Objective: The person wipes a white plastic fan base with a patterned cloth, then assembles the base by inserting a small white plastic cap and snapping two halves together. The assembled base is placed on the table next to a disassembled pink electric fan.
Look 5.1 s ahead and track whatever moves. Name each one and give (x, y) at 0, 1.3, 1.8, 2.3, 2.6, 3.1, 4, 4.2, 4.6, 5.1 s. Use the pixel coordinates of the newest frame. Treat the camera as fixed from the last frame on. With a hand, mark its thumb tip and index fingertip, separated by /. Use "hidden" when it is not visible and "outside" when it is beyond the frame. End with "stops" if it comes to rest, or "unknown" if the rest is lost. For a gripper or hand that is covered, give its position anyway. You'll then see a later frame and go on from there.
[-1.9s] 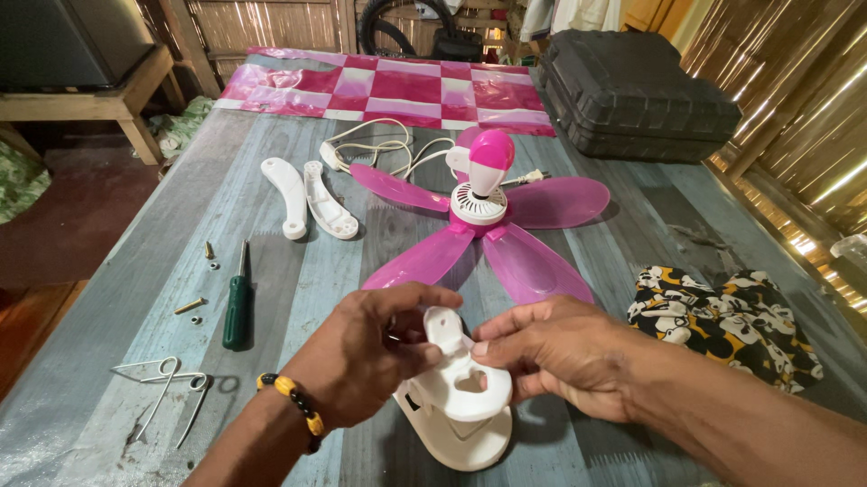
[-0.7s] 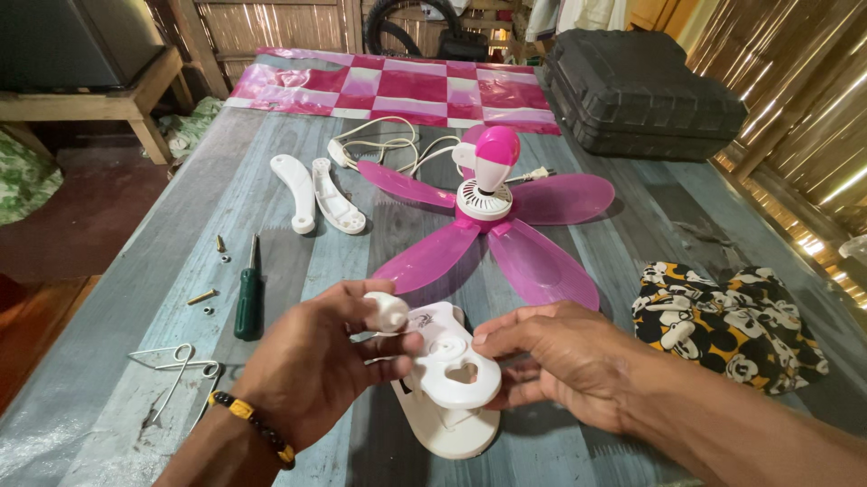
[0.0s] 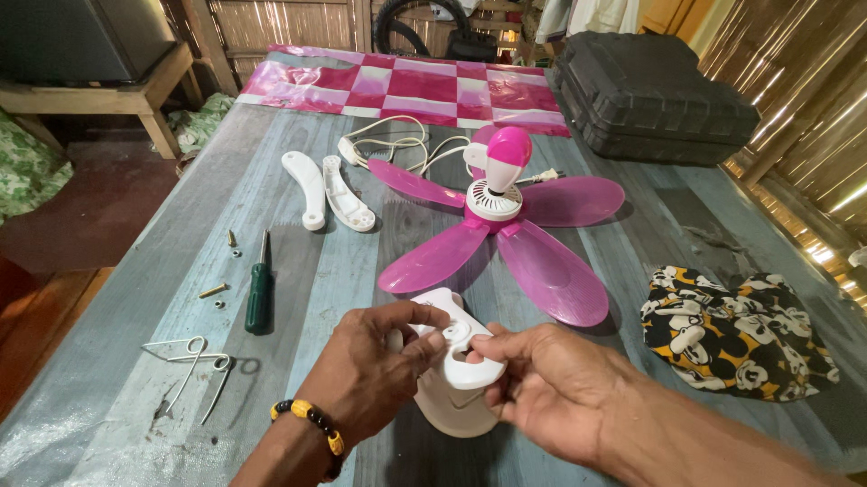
white plastic clip fan base: (457, 363) (411, 279) (454, 320) (464, 345) (465, 348) (465, 348) (477, 366) (477, 366) (476, 361) (466, 370)
small white plastic pivot connector: (397, 340) (395, 380) (379, 381) (394, 366) (404, 349) (420, 320) (450, 324) (447, 323) (430, 311) (429, 325)
small round white plastic cap: hidden (418, 343) (413, 343) (425, 331) (446, 320) (513, 300) (511, 305) (509, 303) (501, 293) (486, 297)
left hand: (443, 336)/(445, 331) (416, 335)/(425, 325) (405, 333)/(416, 330) (409, 319)/(421, 330) (428, 307)/(439, 326) (400, 293)/(421, 301) (441, 322)/(456, 316) (444, 322)/(448, 313) (447, 309)/(419, 297) (423, 328)/(438, 311)
right hand: (478, 339)/(475, 330) (483, 365)/(473, 358) (502, 286)/(527, 288) (497, 306)/(513, 308) (472, 325)/(485, 314) (512, 291)/(523, 312) (507, 292)/(514, 318) (507, 294)/(515, 319) (498, 285)/(503, 307) (486, 290)/(494, 314)

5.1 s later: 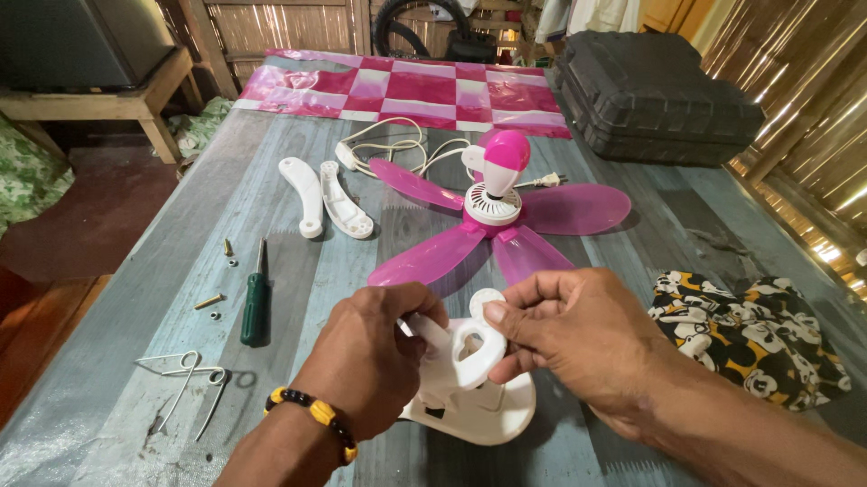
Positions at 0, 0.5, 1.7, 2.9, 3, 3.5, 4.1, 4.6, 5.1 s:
white plastic clip fan base: (466, 380) (466, 368) (431, 361) (455, 390) (455, 390) (456, 365) (446, 360) (439, 365) (437, 357)
small round white plastic cap: (486, 306) (486, 286) (411, 319) (424, 359) (420, 354) (426, 328) (433, 324) (434, 312) hidden
left hand: (422, 337)/(437, 320) (476, 397)/(453, 301) (363, 345)/(402, 317) (390, 369)/(429, 344) (386, 365)/(429, 329) (384, 329)/(432, 290) (414, 341)/(425, 315) (430, 326)/(446, 314) (429, 324)/(443, 301)
right hand: (486, 298)/(495, 322) (488, 277)/(491, 302) (424, 319)/(432, 310) (450, 371)/(464, 329) (442, 370)/(457, 308) (448, 347)/(418, 304) (449, 345)/(440, 304) (448, 333)/(439, 309) (427, 319)/(436, 313)

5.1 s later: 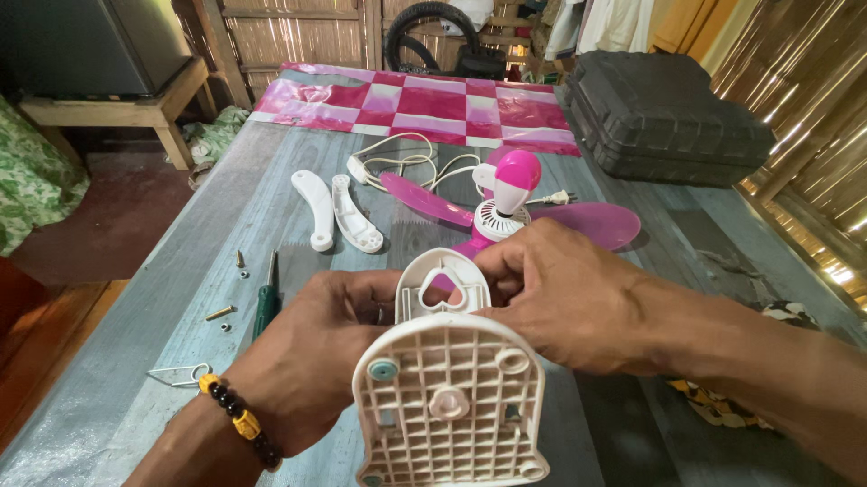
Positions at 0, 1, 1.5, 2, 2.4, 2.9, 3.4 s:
white plastic clip fan base: (447, 376) (451, 372) (445, 358) (453, 364) (495, 366) (499, 388) (535, 449)
small round white plastic cap: hidden hidden hidden (446, 314) (481, 336) (485, 355) (522, 406)
left hand: (440, 343)/(454, 319) (448, 328)/(450, 309) (437, 327)/(429, 294) (438, 311)/(443, 301) (470, 338)/(458, 318) (481, 357)/(486, 332) (516, 410)/(526, 376)
right hand: (438, 338)/(446, 331) (447, 344)/(434, 301) (454, 313)/(436, 269) (460, 338)/(427, 303) (493, 351)/(477, 324) (500, 372)/(479, 347) (521, 413)/(489, 365)

